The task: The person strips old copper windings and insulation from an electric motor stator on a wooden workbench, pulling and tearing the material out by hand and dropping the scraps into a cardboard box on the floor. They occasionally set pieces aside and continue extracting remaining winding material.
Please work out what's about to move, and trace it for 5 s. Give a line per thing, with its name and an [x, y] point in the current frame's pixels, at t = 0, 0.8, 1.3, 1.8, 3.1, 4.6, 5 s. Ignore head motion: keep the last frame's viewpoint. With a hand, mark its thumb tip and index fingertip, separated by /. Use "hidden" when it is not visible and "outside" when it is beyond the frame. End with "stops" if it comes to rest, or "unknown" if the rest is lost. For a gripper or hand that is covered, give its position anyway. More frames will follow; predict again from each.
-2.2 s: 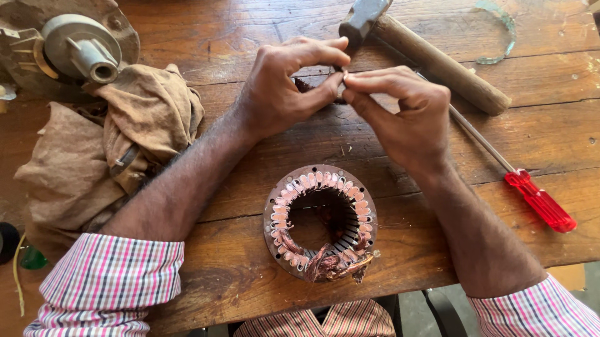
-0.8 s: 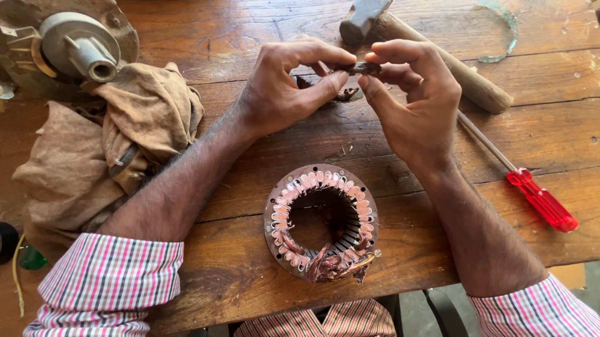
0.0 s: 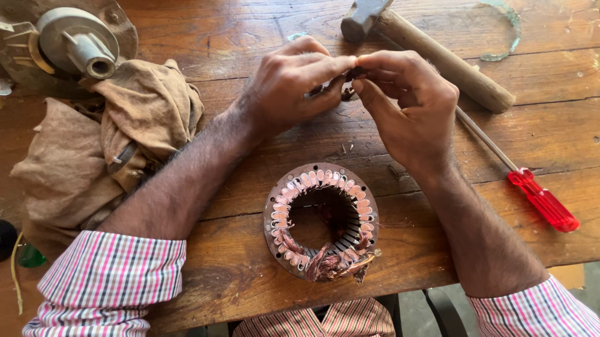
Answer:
left hand: [343, 82]/[352, 59] [344, 87]/[347, 67] [343, 84]/[346, 68] [338, 73]/[340, 66] [355, 98]/[353, 78] [352, 80]/[351, 74] [346, 72]/[346, 70]
right hand: [357, 83]/[364, 61] [357, 85]/[363, 65] [357, 85]/[363, 64] [356, 83]/[365, 59] [363, 76]/[362, 70] [356, 77]/[357, 62] [358, 76]/[358, 44]

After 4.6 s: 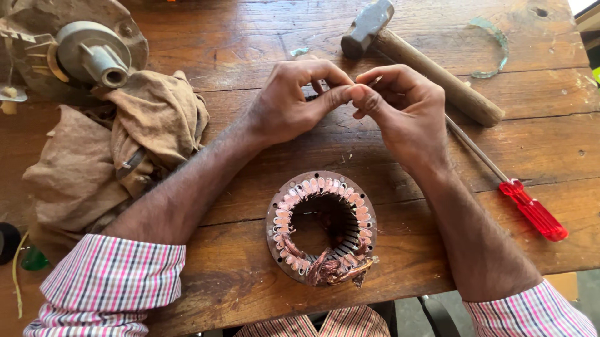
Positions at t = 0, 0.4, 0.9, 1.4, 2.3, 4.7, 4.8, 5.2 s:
curved copper winding clump with green insulation: hidden hidden hidden [314, 99] [314, 99] [258, 127] [302, 121] [316, 126]
pale green insulation scrap: hidden hidden [336, 84] [340, 110] [347, 156] stops
left hand: [352, 95]/[351, 89] [347, 87]/[347, 86] [344, 76]/[335, 76] [318, 42]/[308, 55] [352, 97]/[347, 86] [258, 105]/[249, 94] [304, 93]/[303, 79] [325, 102]/[334, 83]
right hand: [356, 92]/[357, 78] [358, 91]/[357, 62] [371, 80]/[368, 61] [365, 88]/[360, 72] [373, 80]/[372, 71] unknown

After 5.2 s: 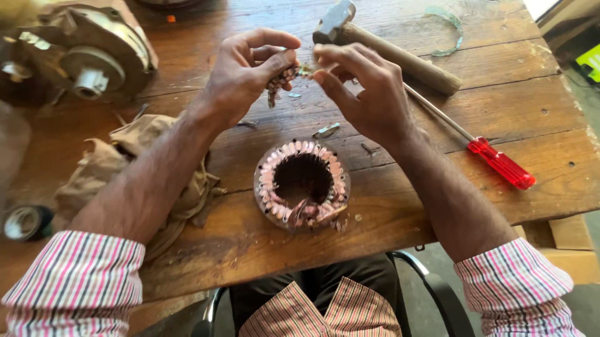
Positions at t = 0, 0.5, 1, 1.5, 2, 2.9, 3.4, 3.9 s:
curved copper winding clump with green insulation: [284, 79] [297, 60] [294, 57] [283, 71] [278, 69] [277, 70] [271, 84] [271, 84]
small twisted copper wire tuft: hidden hidden hidden hidden hidden [269, 47] [279, 45] [304, 49]
left hand: [290, 57]/[296, 43] [292, 68]/[300, 40] [291, 69]/[299, 39] [301, 83]/[305, 37] [298, 78]/[299, 53] [263, 36]/[268, 19] [274, 49]/[276, 39] [286, 76]/[291, 34]
right hand: [317, 75]/[319, 50] [320, 55]/[322, 41] [310, 68]/[314, 47] [309, 66]/[309, 47] [313, 70]/[315, 64] [315, 66]/[319, 61] [301, 70]/[302, 56] [315, 60]/[320, 49]

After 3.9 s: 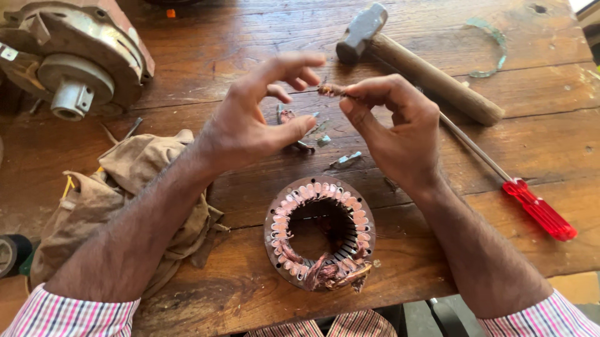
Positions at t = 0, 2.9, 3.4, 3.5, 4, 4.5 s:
curved copper winding clump with green insulation: [292, 129] [296, 127] [292, 88] [279, 81] [299, 72] [299, 72]
small twisted copper wire tuft: [333, 91] [583, 316] hidden hidden hidden hidden
short dark wrapped winding piece: hidden hidden [307, 137] [307, 137] [310, 130] [335, 124]
left hand: [310, 124]/[320, 76] [318, 151]/[312, 125] [307, 113]/[303, 96] [296, 103]/[288, 88] [285, 104]/[281, 79] [323, 143]/[323, 122]
right hand: [346, 105]/[353, 92] [587, 280]/[584, 289] [597, 203]/outside [475, 156]/[480, 152] [327, 138]/[326, 129] [350, 133]/[354, 125]

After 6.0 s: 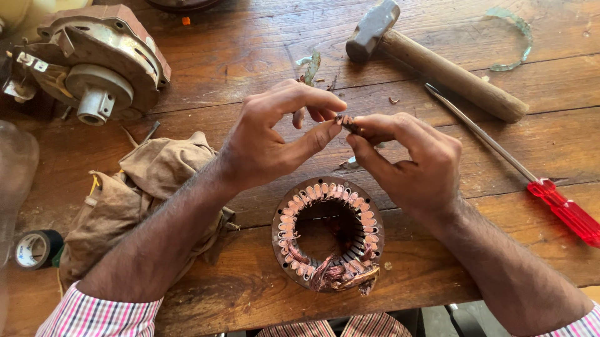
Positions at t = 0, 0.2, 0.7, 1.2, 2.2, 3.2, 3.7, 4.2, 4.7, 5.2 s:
short dark wrapped winding piece: [349, 124] [349, 123] [345, 122] [354, 113] [343, 126] [348, 136] [343, 141] [340, 143] [342, 147] [341, 152]
left hand: [335, 129]/[338, 110] [336, 128]/[339, 112] [333, 126]/[328, 117] [332, 121]/[333, 93] [333, 129]/[332, 110] [335, 139]/[341, 130] [333, 145]/[335, 135] [336, 144]/[336, 136] [336, 148]/[339, 139] [333, 154]/[338, 142]
right hand: [354, 138]/[360, 120] [355, 135]/[360, 116] [352, 137]/[355, 118] [363, 132]/[362, 115] [371, 134]/[349, 128] [363, 140]/[355, 130] [356, 148]/[350, 137] [351, 153]/[346, 139] [354, 153]/[349, 139] [353, 155]/[348, 144]

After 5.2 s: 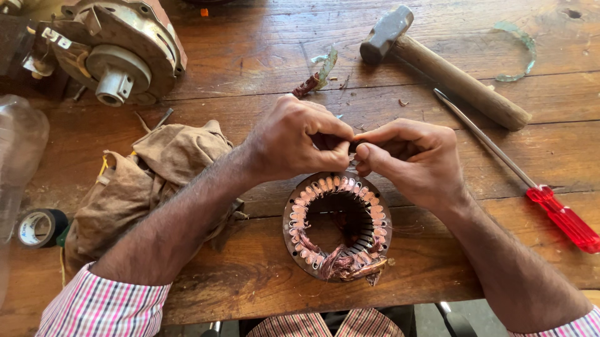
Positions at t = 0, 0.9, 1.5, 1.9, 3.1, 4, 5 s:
short dark wrapped winding piece: [353, 146] [362, 140] [350, 145] [346, 143] [355, 135] [367, 137] [348, 128]
left hand: [346, 148]/[351, 137] [350, 143]/[357, 134] [341, 147]/[351, 135] [344, 150]/[346, 135] [341, 141]/[348, 135] [351, 134]/[361, 134] [321, 82]/[322, 72]
right hand: [365, 150]/[361, 139] [372, 143]/[369, 134] [360, 150]/[356, 140] [355, 152]/[353, 139] [369, 138]/[365, 125] [370, 137]/[376, 129] [359, 142]/[369, 133]

